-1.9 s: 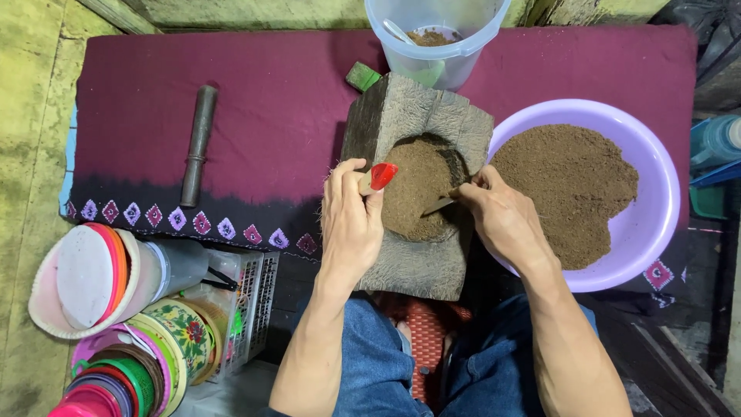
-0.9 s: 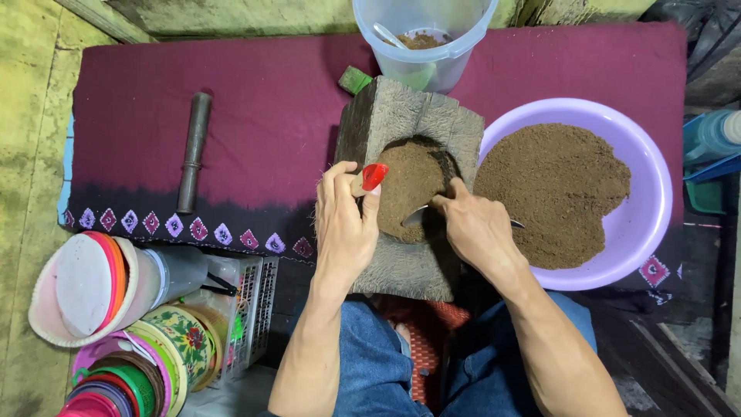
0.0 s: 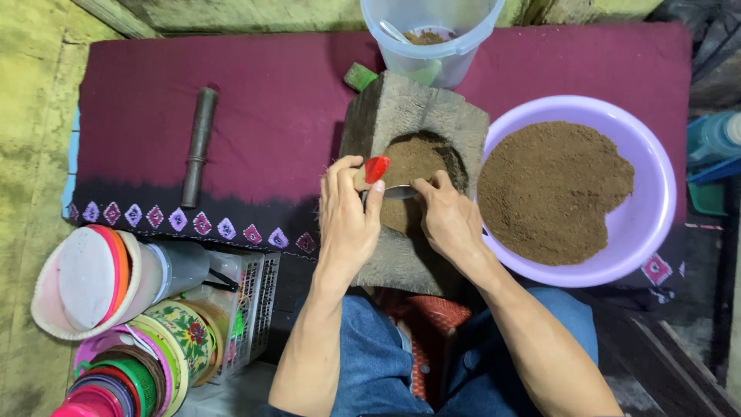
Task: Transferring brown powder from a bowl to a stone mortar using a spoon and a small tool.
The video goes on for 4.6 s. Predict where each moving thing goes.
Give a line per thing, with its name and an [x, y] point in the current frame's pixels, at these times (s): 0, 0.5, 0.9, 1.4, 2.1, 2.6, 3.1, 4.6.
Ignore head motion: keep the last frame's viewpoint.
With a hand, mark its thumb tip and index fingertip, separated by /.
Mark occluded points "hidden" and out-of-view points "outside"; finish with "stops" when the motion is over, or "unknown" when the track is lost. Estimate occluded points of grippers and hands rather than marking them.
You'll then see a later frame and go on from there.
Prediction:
metal spoon: [419, 197] [415, 198] [433, 213] [435, 180] [427, 167] [425, 192] [424, 168] [429, 207]
left hand: [380, 182]/[368, 186] [380, 183]/[369, 186] [378, 184]/[368, 186] [380, 184]/[368, 182] [382, 183]/[361, 177] [378, 185]/[359, 173] [377, 185]/[358, 174] [376, 185]/[359, 181]
right hand: [427, 196]/[414, 196] [412, 198]/[408, 201] [451, 211]/[436, 211] [429, 177]/[438, 180] [423, 165]/[430, 166] [429, 184]/[423, 184] [438, 168]/[430, 166] [438, 198]/[423, 199]

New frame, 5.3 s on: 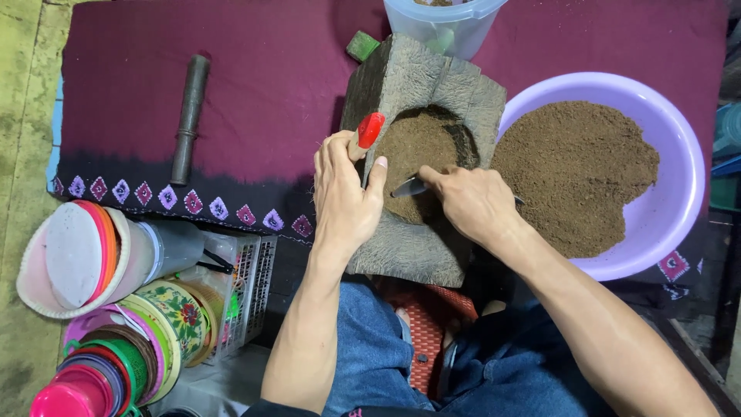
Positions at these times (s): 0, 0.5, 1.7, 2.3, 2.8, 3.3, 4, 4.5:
metal spoon: [434, 188] [431, 165] [432, 179] [432, 173] [437, 177] stops
right hand: [450, 181]/[426, 179] [448, 158]/[429, 158] [435, 174]/[424, 176] [441, 169]/[427, 168] [441, 174]/[426, 167] [432, 173]/[412, 166] [443, 177]/[419, 166] [437, 179]/[410, 168]

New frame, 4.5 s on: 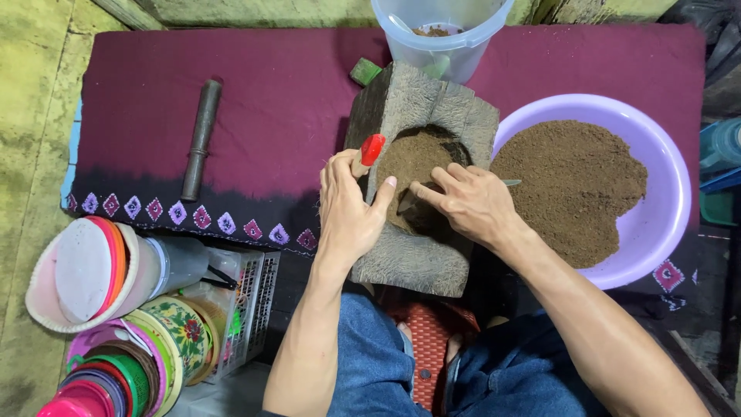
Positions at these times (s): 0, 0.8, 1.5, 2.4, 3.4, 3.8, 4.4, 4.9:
metal spoon: [434, 193] [433, 190] [437, 190] [432, 199] [429, 166] [416, 173] [429, 174] [430, 208]
left hand: [391, 185]/[366, 174] [390, 186]/[365, 176] [390, 186]/[366, 176] [390, 179]/[365, 176] [370, 169]/[365, 177] [359, 166]/[356, 164] [370, 166]/[358, 180] [385, 170]/[360, 176]
right hand: [436, 194]/[410, 184] [432, 191]/[414, 184] [438, 186]/[423, 179] [432, 203]/[430, 197] [425, 168]/[430, 171] [418, 174]/[417, 181] [425, 175]/[428, 177] [434, 200]/[423, 209]

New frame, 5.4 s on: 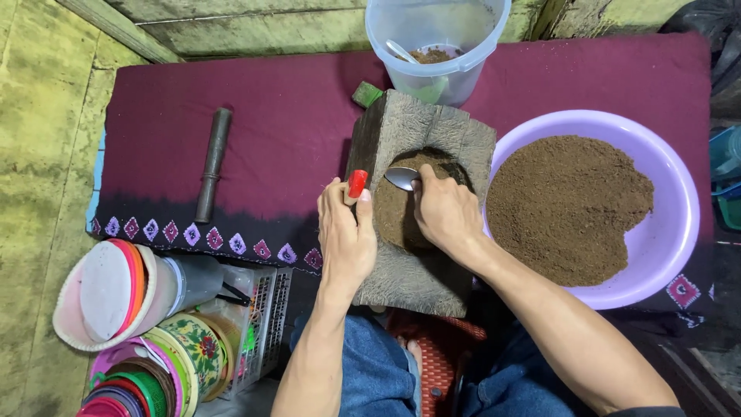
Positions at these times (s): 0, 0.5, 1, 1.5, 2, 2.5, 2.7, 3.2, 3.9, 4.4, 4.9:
metal spoon: [424, 188] [421, 200] [417, 216] [414, 206] [425, 193] [429, 226] [433, 214] [446, 228] [458, 228] [455, 223] [443, 229]
right hand: [418, 186]/[424, 190] [421, 202]/[420, 201] [415, 213]/[408, 214] [410, 205]/[409, 206] [424, 193]/[425, 194] [423, 222]/[426, 229] [434, 209]/[431, 214] [442, 221]/[438, 229] [455, 221]/[444, 225] [453, 226]/[470, 240] [439, 227]/[455, 236]

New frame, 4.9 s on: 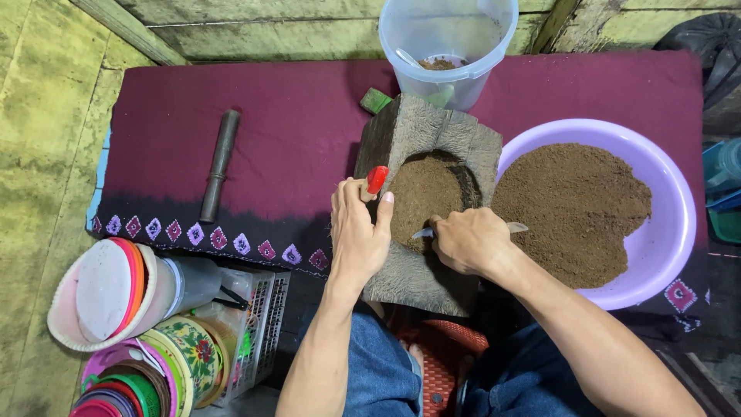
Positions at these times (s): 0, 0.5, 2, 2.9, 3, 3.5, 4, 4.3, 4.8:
metal spoon: [449, 232] [442, 231] [509, 170] [435, 201] [435, 214] [456, 186] [446, 202] [448, 221] [449, 186]
small brush with red-tipped handle: [368, 190] [303, 212] [362, 242] [357, 193] [352, 192] [365, 197] [370, 194] [367, 195] [373, 196]
left hand: [387, 198]/[373, 203] [335, 200]/[324, 210] [372, 227]/[370, 249] [368, 192]/[372, 197] [364, 191]/[372, 198] [375, 197]/[377, 212] [379, 193]/[374, 211] [375, 189]/[383, 202] [384, 191]/[375, 217]
right hand: [446, 230]/[461, 239] [437, 250]/[439, 240] [502, 174]/[501, 161] [444, 200]/[434, 201] [448, 210]/[429, 212] [464, 191]/[462, 185] [462, 205]/[444, 201] [467, 219]/[449, 216] [459, 189]/[450, 184]

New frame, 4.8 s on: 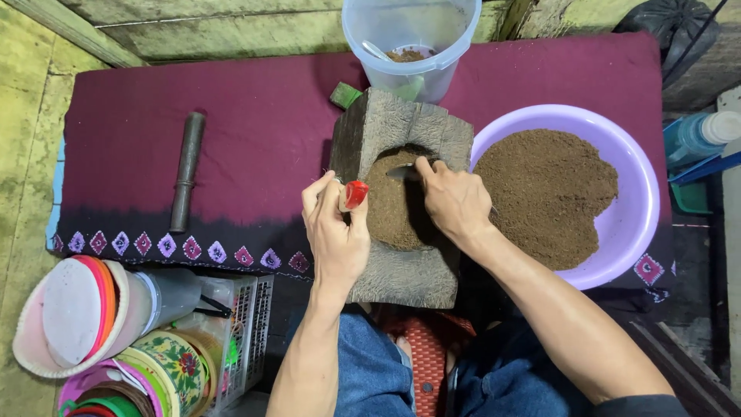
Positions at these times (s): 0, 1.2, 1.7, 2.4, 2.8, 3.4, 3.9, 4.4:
metal spoon: [426, 178] [430, 208] [424, 185] [424, 200] [414, 177] [416, 219] [420, 177] [422, 169]
left hand: [360, 189]/[352, 216] [378, 195]/[358, 214] [374, 198]/[355, 217] [375, 196]/[358, 214] [375, 197]/[357, 214] [370, 196]/[353, 213] stops
right hand: [436, 180]/[427, 176] [445, 213]/[431, 208] [439, 188]/[427, 184] [441, 196]/[427, 195] [428, 182]/[416, 183] [434, 212]/[416, 215] [431, 179]/[422, 178] [437, 177]/[426, 170]

